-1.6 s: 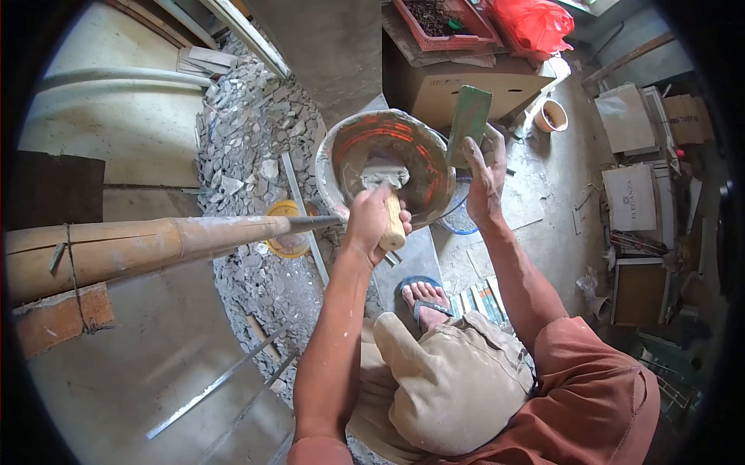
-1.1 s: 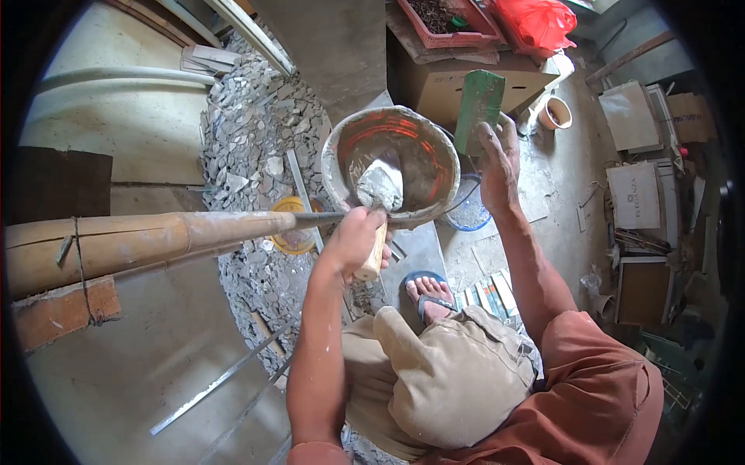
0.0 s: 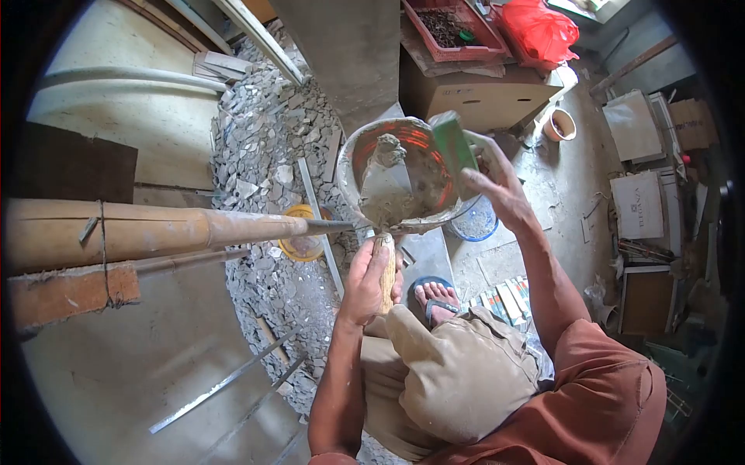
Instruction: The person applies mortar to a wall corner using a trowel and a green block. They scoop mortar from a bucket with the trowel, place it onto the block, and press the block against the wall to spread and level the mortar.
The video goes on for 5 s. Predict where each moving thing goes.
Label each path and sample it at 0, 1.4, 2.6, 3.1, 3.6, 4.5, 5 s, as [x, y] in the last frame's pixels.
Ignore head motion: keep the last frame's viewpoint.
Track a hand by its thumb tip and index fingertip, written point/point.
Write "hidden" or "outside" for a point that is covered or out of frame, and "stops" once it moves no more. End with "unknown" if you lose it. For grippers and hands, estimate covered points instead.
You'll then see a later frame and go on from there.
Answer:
pointed steel trowel with wooden handle: [385, 209] [365, 209] [373, 204] [380, 216] [370, 230] [370, 230] hidden
green plastering block: [454, 151] [441, 145] [467, 134] [466, 126] [471, 107] hidden hidden
left hand: [384, 247]/[394, 246] [393, 236]/[391, 235] [385, 252]/[374, 236] [380, 214]/[390, 222] [334, 217]/[330, 211] unknown
right hand: [465, 171]/[464, 136] [472, 143]/[445, 141] [490, 148]/[441, 136] [492, 137]/[451, 126] [509, 121]/[453, 114] unknown

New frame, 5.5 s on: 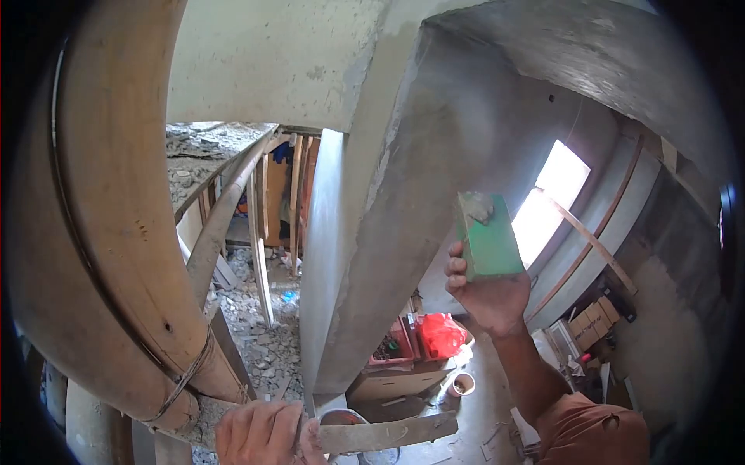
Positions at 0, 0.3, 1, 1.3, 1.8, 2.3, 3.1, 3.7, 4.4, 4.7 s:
green plastering block: [489, 236] [469, 217] [467, 246] [420, 321] [404, 357] [387, 384] [405, 399] [405, 401] [411, 401] [414, 400]
left hand: [305, 416]/[296, 409] [304, 415]/[292, 407] [304, 405]/[296, 400] [379, 356]/[367, 317] [377, 361]/[379, 327] [357, 389]/[364, 355] [385, 410]/[375, 365] [392, 413]/[380, 364] [402, 415]/[383, 362] [409, 414]/[390, 362]
right hand: [513, 245]/[470, 237] [496, 225]/[445, 217] [492, 251]/[444, 243] [455, 309]/[399, 311] [436, 343]/[385, 367] [449, 91]/[423, 53] [438, 57]/[418, 24] [442, 53]/[424, 27] [437, 47]/[427, 26] [437, 49]/[426, 25]

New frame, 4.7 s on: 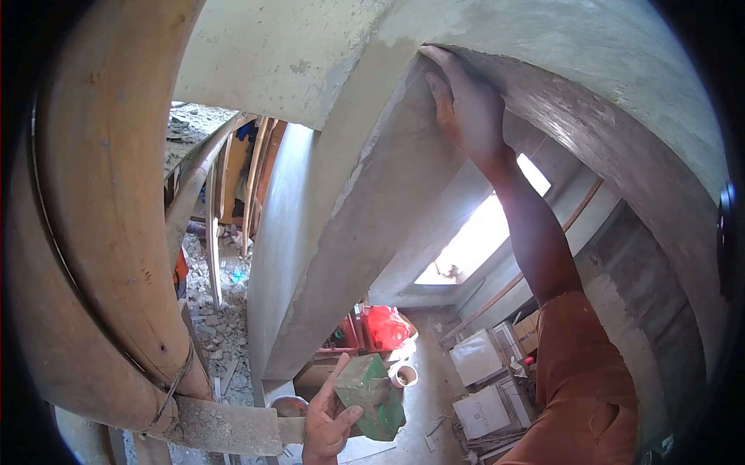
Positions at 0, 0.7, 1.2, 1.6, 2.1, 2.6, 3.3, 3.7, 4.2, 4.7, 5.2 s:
pointed steel trowel with wooden handle: hidden hidden hidden [349, 438] [306, 437] [348, 452] [445, 431] [468, 304] [435, 141] [437, 126] [447, 127]
green plastering block: [369, 396] [347, 387] [314, 381] [296, 370] [283, 391] [273, 399] [318, 382] stops
left hand: [366, 410]/[346, 360] [337, 399]/[316, 354] [269, 391]/[286, 359] [269, 382]/[301, 357] [306, 387]/[301, 343] [280, 388]/[305, 361] [291, 384]/[296, 357] [304, 389]/[286, 354] [302, 387]/[277, 353] stops
right hand: [431, 74]/[427, 49] [419, 170]/[425, 170] [418, 378]/[414, 377] [337, 448]/[338, 446] [273, 425]/[271, 429] [327, 457]/[327, 449] [428, 443]/[427, 438] [484, 336]/[480, 333] [471, 192]/[481, 170] [468, 174]/[477, 154] [470, 177]/[479, 158]

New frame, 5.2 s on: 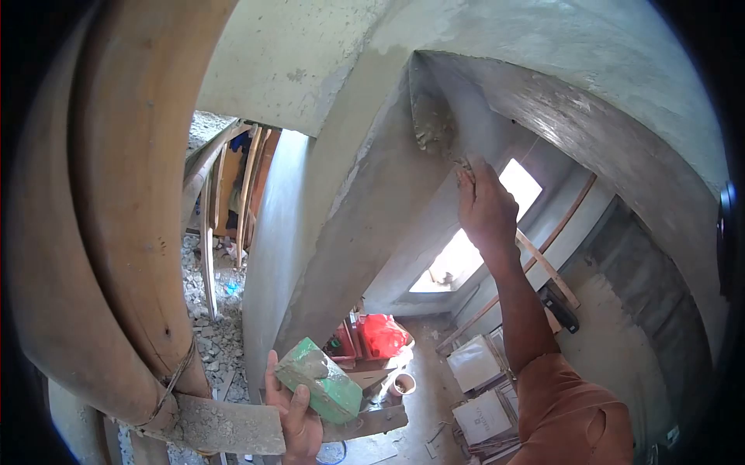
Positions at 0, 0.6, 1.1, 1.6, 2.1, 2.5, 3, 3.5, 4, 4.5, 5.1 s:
pointed steel trowel with wooden handle: [438, 133] [440, 133] [436, 132] [448, 138] [444, 135] [439, 135] [438, 133] [462, 150] [446, 140] [457, 155] [404, 207]
right hand: [462, 175]/[469, 158] [470, 174]/[477, 158] [466, 173]/[472, 157] [476, 179]/[479, 165] [470, 174]/[475, 159] [468, 176]/[473, 161] [468, 174]/[472, 159] [476, 191]/[478, 176] [472, 183]/[476, 165] [473, 198]/[483, 178] [433, 241]/[438, 224]

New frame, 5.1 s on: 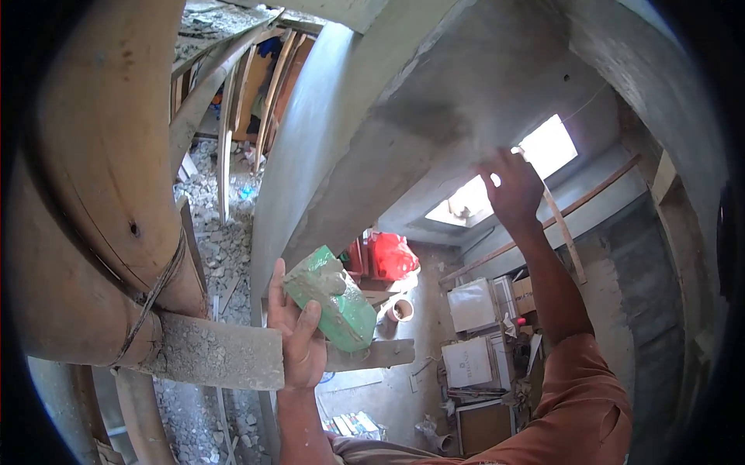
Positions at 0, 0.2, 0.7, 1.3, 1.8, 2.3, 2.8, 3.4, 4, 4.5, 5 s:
pointed steel trowel with wooden handle: [448, 126] [452, 117] [409, 184] [412, 322] [304, 364] [318, 365] [425, 361] [454, 331] [413, 310] [408, 323] [434, 286]
green plastering block: [330, 299] [330, 300] [330, 298] [327, 294] [316, 306] [330, 302] [329, 299] [330, 304] [324, 289] [325, 289] [333, 297]
right hand: [480, 165]/[489, 149] [472, 162]/[480, 147] [446, 209]/[449, 198] [413, 341]/[419, 341] [304, 367]/[308, 375] [329, 383]/[325, 381] [422, 391]/[419, 394] [437, 374]/[446, 367] [437, 354]/[421, 359] [447, 353]/[423, 371] [460, 343]/[455, 318]

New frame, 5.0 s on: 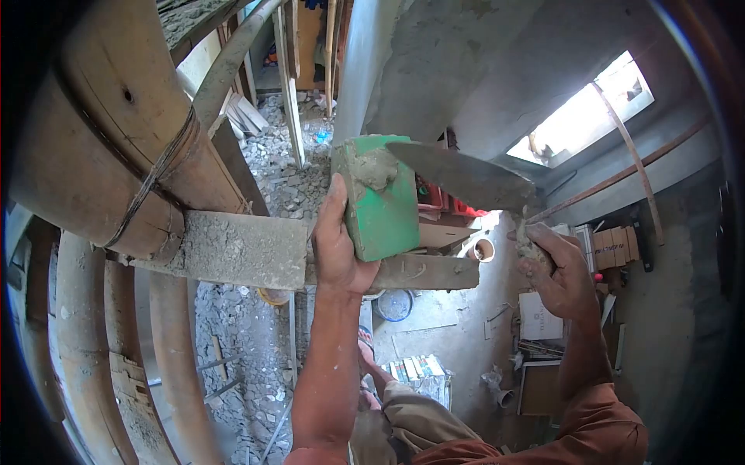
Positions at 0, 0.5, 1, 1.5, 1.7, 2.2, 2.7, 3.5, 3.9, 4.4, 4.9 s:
pointed steel trowel with wooden handle: [495, 189] [485, 184] [532, 69] [516, 13] [518, 11] outside outside outside [521, 5] outside outside
green plastering block: [377, 196] [379, 203] [368, 206] stops
left hand: [330, 179]/[369, 160] [334, 177]/[362, 145] [326, 188]/[353, 160] stops
right hand: [524, 263]/[521, 232] [512, 238]/[519, 210] [542, 133]/[556, 127] [536, 70]/[548, 56] [544, 63]/[552, 50] [566, 43]/[566, 39] [567, 33]/[563, 32] [579, 45]/[564, 50] [560, 52]/[549, 54] [559, 44]/[557, 41] [566, 49]/[571, 46]

